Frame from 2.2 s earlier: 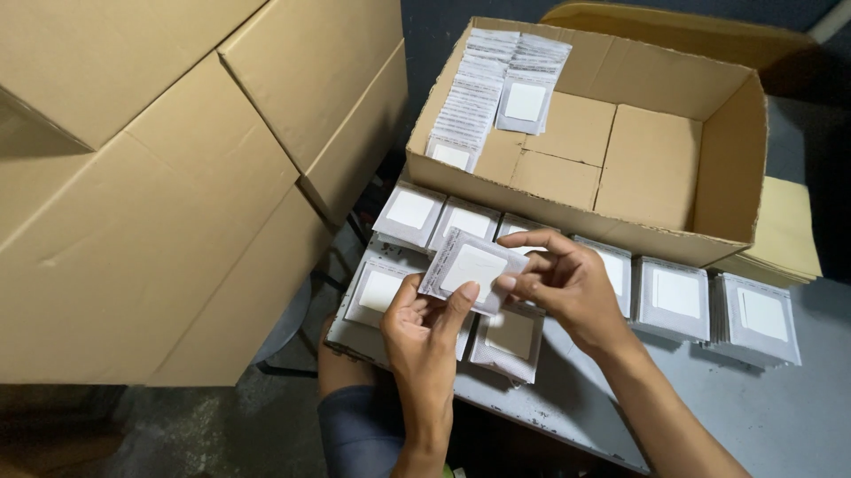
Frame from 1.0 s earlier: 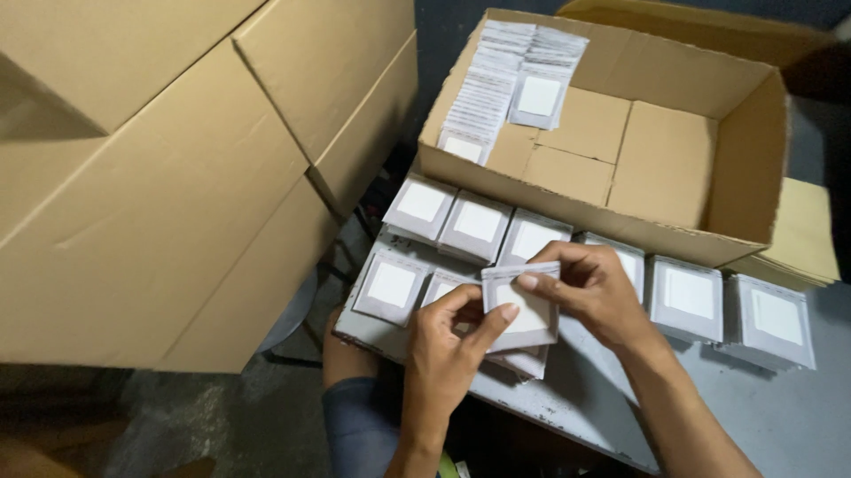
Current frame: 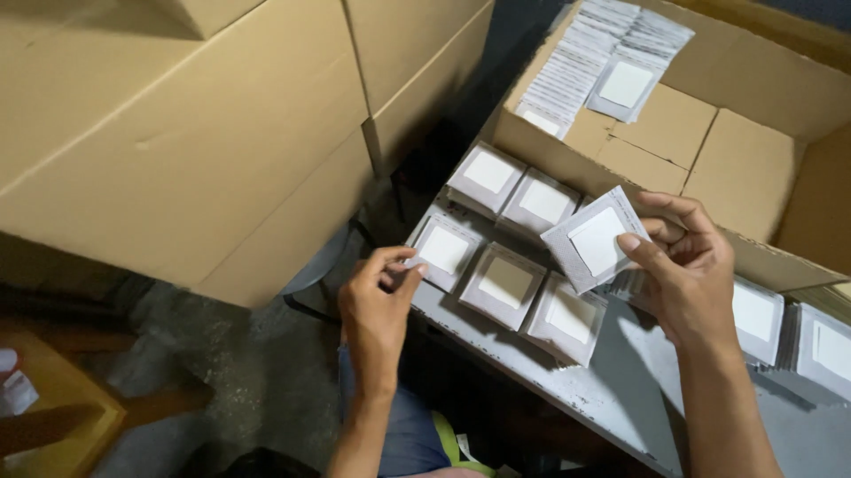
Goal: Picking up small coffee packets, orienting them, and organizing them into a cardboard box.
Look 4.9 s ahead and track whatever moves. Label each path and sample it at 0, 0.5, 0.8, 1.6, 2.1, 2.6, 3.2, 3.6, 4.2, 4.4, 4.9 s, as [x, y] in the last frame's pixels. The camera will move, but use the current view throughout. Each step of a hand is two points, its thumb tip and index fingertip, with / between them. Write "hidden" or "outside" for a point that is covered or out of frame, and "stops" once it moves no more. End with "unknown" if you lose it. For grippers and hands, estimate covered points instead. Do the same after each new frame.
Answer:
small coffee packet with white label: [597, 240] [544, 235] [441, 243] [434, 253] [430, 255] [429, 253] [435, 250] [444, 248] [464, 253] stops
left hand: [422, 269]/[414, 257] [395, 282]/[396, 269] [397, 281]/[394, 268] [401, 281]/[397, 264] [405, 281]/[393, 259] [405, 280]/[394, 257] [432, 271]/[416, 252] [448, 273]/[444, 261] [504, 275]/[503, 260] [576, 282]/[586, 260] [744, 316]/[723, 295]
right hand: [625, 238]/[642, 201] [560, 244]/[578, 200] [451, 238]/[450, 203] [445, 239]/[436, 215] [426, 289]/[422, 236] [430, 278]/[419, 242] [510, 221]/[506, 180] [629, 164]/[636, 128] [689, 183]/[702, 143] [709, 194]/[730, 147] [767, 197]/[784, 152]

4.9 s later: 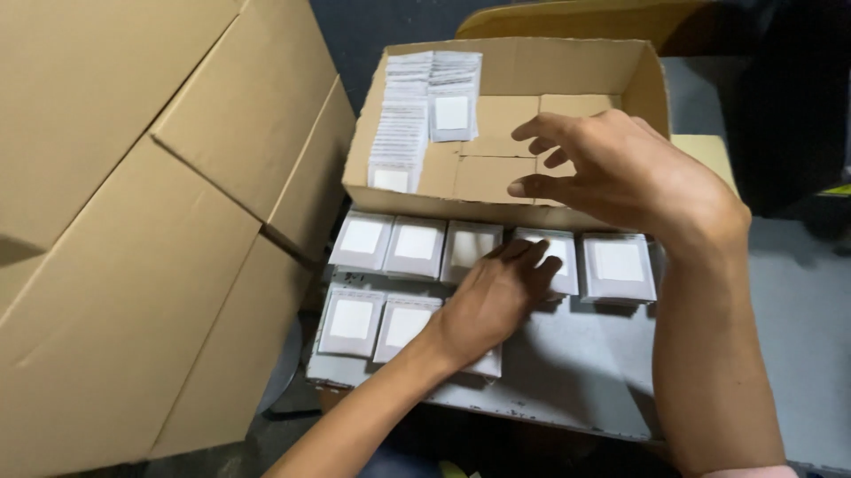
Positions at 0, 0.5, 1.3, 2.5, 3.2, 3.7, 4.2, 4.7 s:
small coffee packet with white label: [452, 114] [452, 114] [452, 114] [452, 114] [452, 113] [450, 105] [461, 125] [472, 141]
left hand: [563, 290]/[545, 278] [560, 283]/[545, 278] [392, 121]/[408, 109] [415, 136]/[414, 114] [409, 132]/[411, 112] [411, 134]/[412, 113] [413, 133]/[413, 111] [405, 120]/[412, 108]
right hand: [521, 193]/[526, 150] [536, 190]/[538, 140] [542, 194]/[534, 141] [431, 161]/[439, 159] [465, 121]/[477, 113] [467, 107]/[468, 100] [486, 149]/[489, 99] [487, 160]/[493, 131]

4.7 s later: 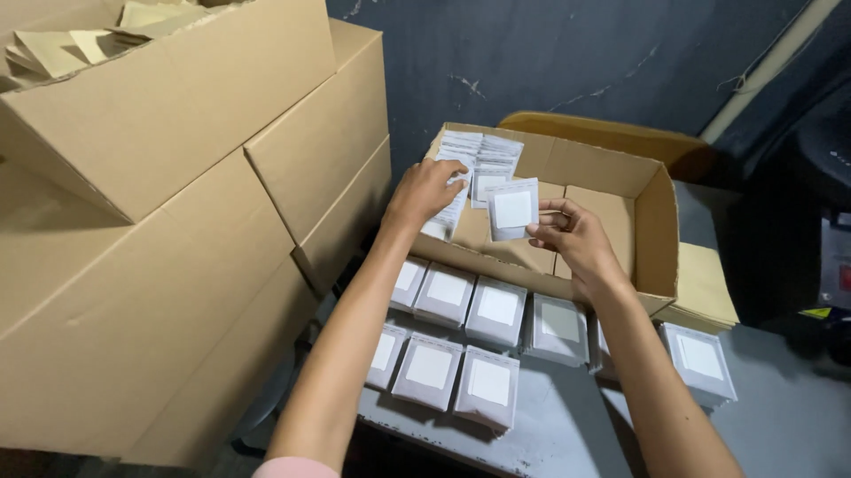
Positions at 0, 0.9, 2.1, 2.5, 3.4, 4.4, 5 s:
small coffee packet with white label: [513, 208] [504, 217] [492, 223] [494, 218] [497, 195] [496, 227] [503, 201]
left hand: [459, 180]/[466, 172] [484, 201]/[484, 204] [480, 212]/[473, 206] [482, 196]/[481, 205] [490, 224]/[476, 189] [488, 205]/[488, 212] [484, 205]/[479, 210]
right hand: [527, 226]/[535, 204] [535, 202]/[529, 193] [512, 211]/[513, 204] [512, 206]/[511, 201] [500, 225]/[502, 198] [507, 212]/[508, 208] [518, 204]/[521, 182]

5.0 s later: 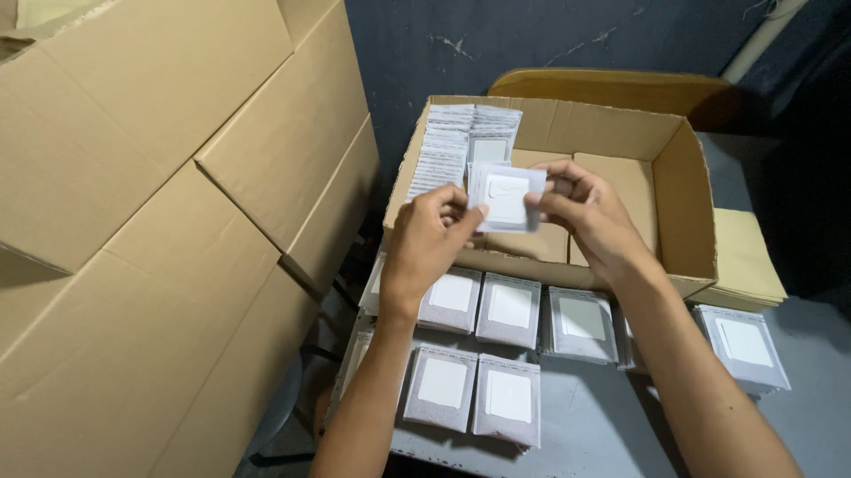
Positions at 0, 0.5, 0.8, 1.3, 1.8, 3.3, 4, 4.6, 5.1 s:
small coffee packet with white label: [507, 199] [504, 208] [511, 197] [492, 217] [500, 218] [491, 215] [489, 218] stops
left hand: [484, 210]/[479, 214] [492, 212]/[485, 214] [485, 174]/[488, 193] [484, 207]/[464, 172] [490, 225]/[469, 171] [487, 220]/[472, 173] [487, 230]/[468, 173] [487, 236]/[475, 177] [475, 207]/[461, 167]
right hand: [525, 200]/[525, 171] [525, 198]/[529, 173] [526, 209]/[532, 185] [533, 198]/[529, 170] [523, 206]/[528, 173] [513, 224]/[513, 183] [520, 215]/[518, 182] [528, 202]/[528, 173] [516, 219]/[510, 180]

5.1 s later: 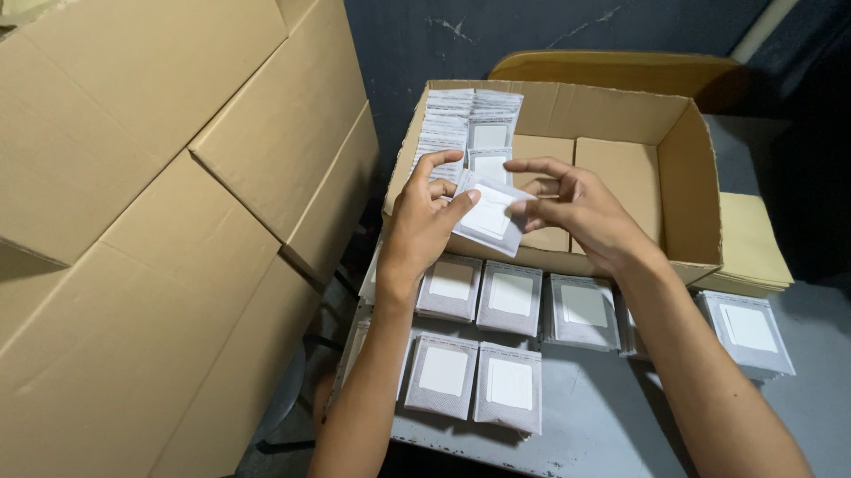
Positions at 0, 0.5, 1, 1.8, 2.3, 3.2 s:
small coffee packet with white label: [489, 212] [503, 186] [501, 194] [500, 194] [485, 200] hidden
left hand: [472, 196]/[458, 155] [486, 207]/[457, 152] [481, 197]/[457, 154] [480, 214]/[454, 162] [464, 223]/[443, 178] [345, 381]/[342, 355]
right hand: [515, 207]/[509, 168] [513, 203]/[511, 184] [514, 208]/[508, 190] [510, 215]/[508, 180] [517, 202]/[512, 199] [507, 202]/[505, 200]

